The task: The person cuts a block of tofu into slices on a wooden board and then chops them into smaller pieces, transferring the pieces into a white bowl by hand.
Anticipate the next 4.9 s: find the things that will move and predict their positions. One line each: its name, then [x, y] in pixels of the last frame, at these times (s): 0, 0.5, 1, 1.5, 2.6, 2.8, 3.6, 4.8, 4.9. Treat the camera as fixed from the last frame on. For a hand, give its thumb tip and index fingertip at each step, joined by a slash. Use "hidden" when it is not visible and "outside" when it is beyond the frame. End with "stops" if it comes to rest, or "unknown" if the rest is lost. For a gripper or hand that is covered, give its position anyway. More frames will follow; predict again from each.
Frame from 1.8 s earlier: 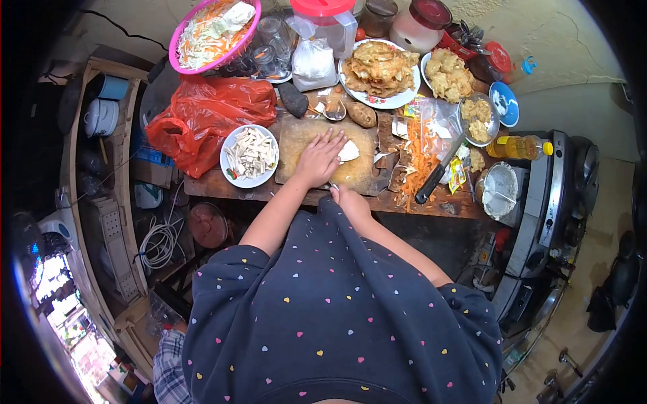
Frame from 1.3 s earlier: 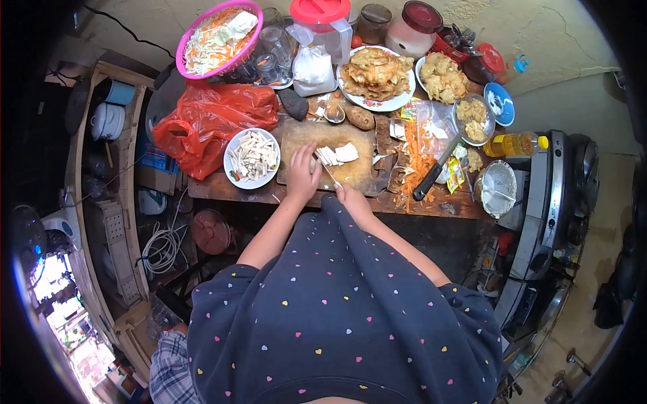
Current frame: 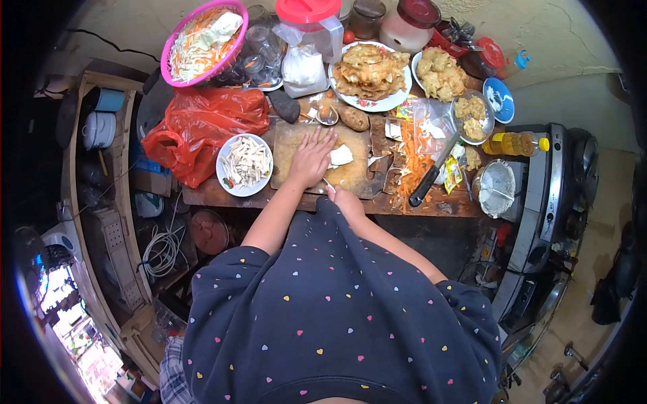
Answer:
left hand: [329, 156]/[335, 134] [300, 166]/[296, 151] [305, 179]/[299, 169] [318, 168]/[312, 147] [301, 181]/[297, 173] [301, 179]/[294, 165] [324, 160]/[328, 137] [321, 162]/[325, 139] [318, 163]/[326, 140]

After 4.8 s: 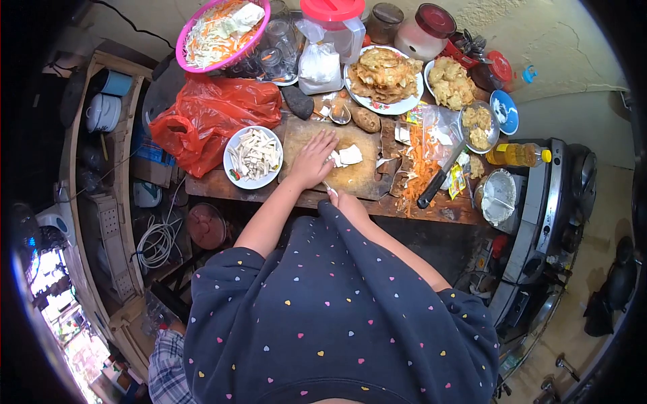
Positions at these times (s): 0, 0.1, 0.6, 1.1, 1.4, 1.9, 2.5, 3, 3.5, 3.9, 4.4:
small white-handled knife: [327, 187] [327, 187] [329, 187] [322, 182] [322, 183] [325, 186] [326, 188] [323, 179] [353, 176] [380, 175] [348, 178]
white tofu block: [351, 155] [351, 155] [351, 155] [351, 155] [351, 155] [351, 155] [351, 155] [351, 155] [351, 155] [357, 153] [313, 148]
bunch of white tofu slices: [336, 159] [336, 159] [336, 159] [336, 159] [336, 159] [336, 159] [336, 159] [336, 159] [326, 159] [319, 156] [351, 159]
left hand: [332, 160]/[337, 137] [328, 161]/[337, 139] [324, 159]/[324, 137] [310, 181]/[306, 172] [310, 181]/[306, 172] [322, 171]/[317, 154] [331, 159]/[338, 141] [297, 179]/[297, 167] [319, 165]/[315, 150] [351, 160]/[351, 145] [313, 154]/[306, 145]
right hand: [330, 192]/[336, 201] [329, 192]/[337, 201] [330, 192]/[338, 198] [331, 194]/[338, 201] [330, 194]/[337, 204] [328, 192]/[336, 202] [328, 191]/[338, 200] [331, 190]/[340, 198] [356, 195]/[353, 199] [379, 200]/[373, 204] [356, 195]/[355, 200]

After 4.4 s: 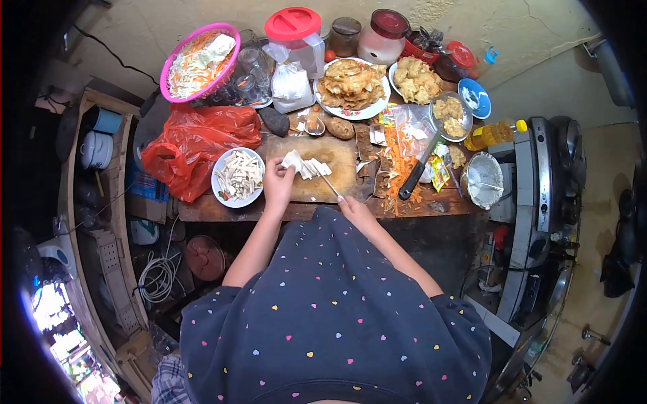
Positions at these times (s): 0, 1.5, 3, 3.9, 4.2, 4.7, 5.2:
white tofu block: [292, 161] [305, 179] [305, 178] hidden hidden [309, 177] [310, 178]
left hand: [293, 166]/[286, 159] [309, 187]/[297, 171] [308, 184]/[300, 171] [322, 172]/[339, 150] [318, 160]/[325, 141] [312, 191]/[308, 177] [311, 188]/[308, 179]
right hand: [339, 199]/[341, 206] [336, 196]/[340, 200] [328, 196]/[336, 199] [325, 199]/[334, 203] [325, 198]/[334, 204] [328, 197]/[335, 204] [335, 199]/[341, 205]

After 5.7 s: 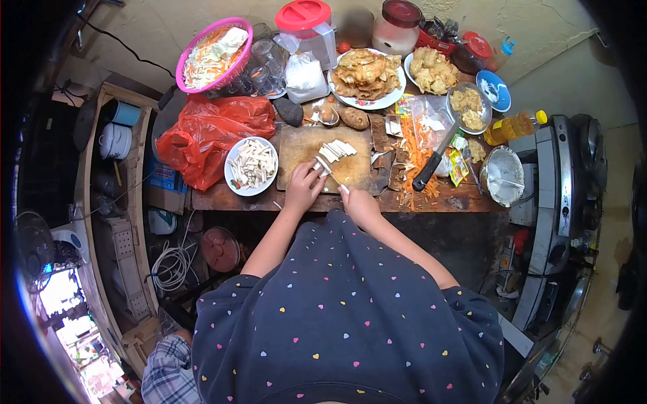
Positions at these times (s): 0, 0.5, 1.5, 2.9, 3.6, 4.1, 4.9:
left hand: [323, 179]/[321, 170] [329, 160]/[329, 144] [340, 149]/[348, 133] [320, 177]/[317, 165] [345, 159]/[359, 140] [322, 147]/[323, 135] [323, 178]/[317, 168]

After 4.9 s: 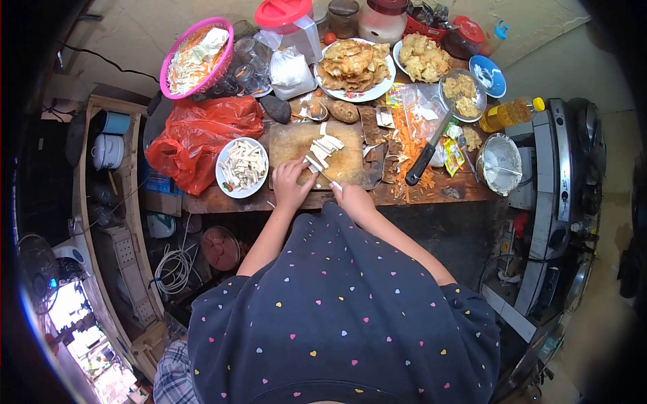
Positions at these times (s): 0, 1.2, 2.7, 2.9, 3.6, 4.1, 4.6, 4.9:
left hand: [315, 175]/[308, 166] [332, 156]/[342, 136] [314, 177]/[306, 169] [313, 176]/[306, 170] [341, 157]/[342, 132] [337, 153]/[348, 134] [310, 174]/[302, 163] [316, 177]/[308, 168]

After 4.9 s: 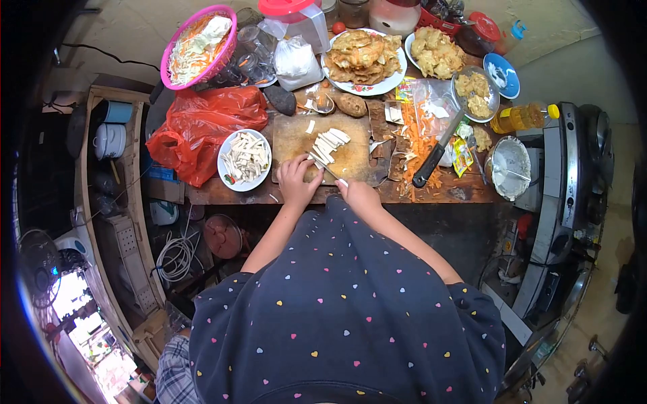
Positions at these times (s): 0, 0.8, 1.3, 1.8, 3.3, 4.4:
small white-handled knife: [331, 173] [333, 168] [330, 173] [335, 180] [330, 175] [369, 159]
left hand: [320, 172]/[312, 163] [318, 173]/[313, 166] [318, 173]/[312, 167] [345, 143]/[340, 115] [303, 164]/[300, 153] [339, 143]/[339, 134]
right hand: [336, 183]/[350, 192] [342, 180]/[351, 192] [336, 181]/[348, 194] [336, 182]/[347, 195] [340, 185]/[354, 195] [378, 178]/[379, 190]

